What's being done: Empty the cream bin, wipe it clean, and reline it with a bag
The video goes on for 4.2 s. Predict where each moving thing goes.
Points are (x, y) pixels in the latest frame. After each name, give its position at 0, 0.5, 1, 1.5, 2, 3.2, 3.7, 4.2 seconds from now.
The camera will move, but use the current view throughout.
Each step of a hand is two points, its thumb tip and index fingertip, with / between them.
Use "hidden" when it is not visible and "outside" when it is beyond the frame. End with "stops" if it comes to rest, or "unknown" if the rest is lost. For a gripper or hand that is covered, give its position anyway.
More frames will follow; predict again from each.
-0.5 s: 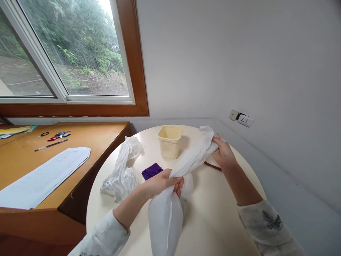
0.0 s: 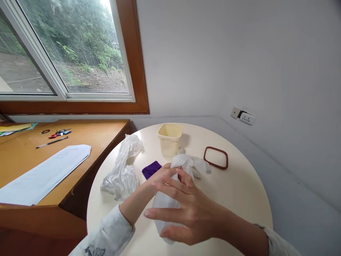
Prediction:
white plastic bag: (178, 181) (177, 207) (177, 211) (169, 218) (178, 203) (178, 201) (177, 218) (181, 211)
right hand: (166, 225)/(150, 211) (180, 177)/(173, 156) (182, 174)/(181, 144) (184, 208)/(167, 173) (199, 188)/(207, 186) (179, 227)/(179, 236) (189, 176)/(169, 195) (175, 183)/(171, 178)

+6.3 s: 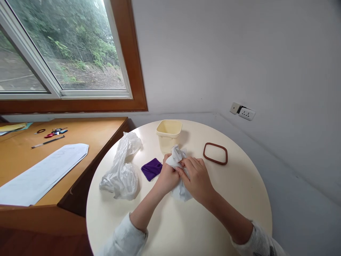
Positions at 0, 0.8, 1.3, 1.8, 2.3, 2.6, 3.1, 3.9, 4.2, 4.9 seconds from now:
white plastic bag: (178, 171) (186, 181) (181, 174) (205, 121) (193, 128) (188, 130) stops
purple cloth: (151, 169) (151, 169) (151, 169) (151, 169) (151, 169) (151, 169) (157, 166) (160, 173) (161, 171) (176, 165)
left hand: (179, 170)/(182, 163) (187, 179)/(188, 181) (181, 163)/(185, 154) (173, 166)/(173, 157) (173, 168)/(172, 159) (163, 163)/(166, 159) (157, 172)/(158, 171) (153, 170)/(157, 169) (155, 169)/(157, 165) (155, 163)/(154, 162)
right hand: (179, 166)/(179, 167) (184, 164)/(182, 162) (180, 173)/(173, 168) (204, 114)/(203, 114) (198, 121)/(200, 118) (205, 135)/(201, 134) (182, 167)/(175, 168) (157, 167)/(157, 166) (160, 164)/(164, 164) (178, 157)/(174, 159)

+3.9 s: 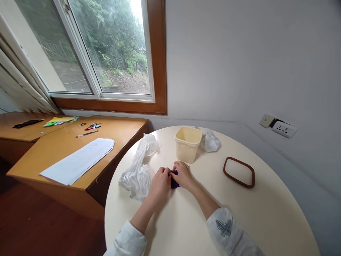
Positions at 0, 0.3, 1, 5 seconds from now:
cream plastic bin: (188, 144) (188, 144) (188, 144) (203, 180)
purple cloth: (174, 180) (176, 178) (193, 176) hidden
left hand: (168, 175)/(172, 175) (170, 175)/(173, 171) (172, 170)/(171, 168) (198, 198)/(188, 165)
right hand: (172, 173)/(173, 172) (176, 171)/(181, 172) (196, 168)/(191, 168) unknown

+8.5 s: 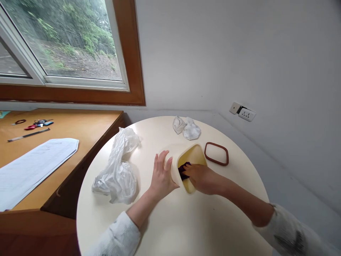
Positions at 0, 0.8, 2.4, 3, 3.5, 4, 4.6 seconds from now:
cream plastic bin: (186, 168) (186, 165) (185, 166) (184, 163) (182, 155) (184, 159) (186, 162)
purple cloth: (184, 171) (191, 174) (183, 171) (190, 170) (186, 173) (183, 174) hidden
left hand: (184, 179)/(172, 158) (184, 180)/(168, 154) (175, 170)/(170, 154) (176, 174)/(167, 149) (181, 174)/(164, 151) (177, 175)/(169, 152) (179, 178)/(170, 153)
right hand: (189, 177)/(183, 180) (202, 176)/(193, 176) (190, 174)/(189, 180) (198, 180)/(188, 173) (188, 175)/(187, 178) (189, 178)/(189, 186) unknown

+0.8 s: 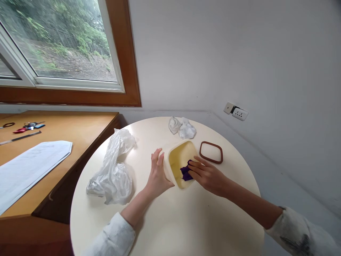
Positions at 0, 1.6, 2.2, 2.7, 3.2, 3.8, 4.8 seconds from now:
cream plastic bin: (181, 164) (181, 165) (179, 162) (177, 154) (180, 159) (181, 161) (172, 157)
purple cloth: (186, 172) (178, 170) (185, 169) (181, 171) (178, 173) hidden (209, 154)
left hand: (179, 179)/(163, 153) (171, 170)/(165, 153) (171, 173)/(163, 149) (176, 173)/(159, 151) (173, 174)/(164, 151) (174, 177)/(164, 152) (173, 175)/(154, 146)
right hand: (197, 174)/(188, 175) (185, 173)/(185, 179) (193, 178)/(183, 172) (183, 173)/(182, 177) (184, 176)/(184, 184) unknown

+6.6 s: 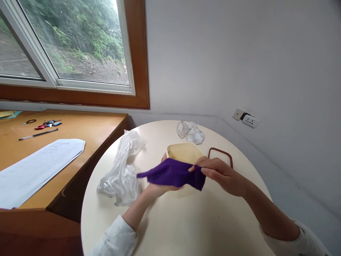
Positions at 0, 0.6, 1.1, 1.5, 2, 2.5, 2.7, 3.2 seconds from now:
cream plastic bin: (185, 165) (188, 166) (189, 167) (189, 167) (181, 160) (175, 149) stops
purple cloth: (175, 174) (187, 172) (184, 168) (183, 166) (224, 136) (222, 162) (217, 173) (193, 178)
right hand: (201, 169)/(201, 187) (210, 151)/(207, 158) (192, 146)/(196, 150) (194, 139)/(200, 147) (241, 122)/(235, 118) (222, 155)/(218, 153) (214, 167)/(208, 164) (212, 164)/(212, 169)

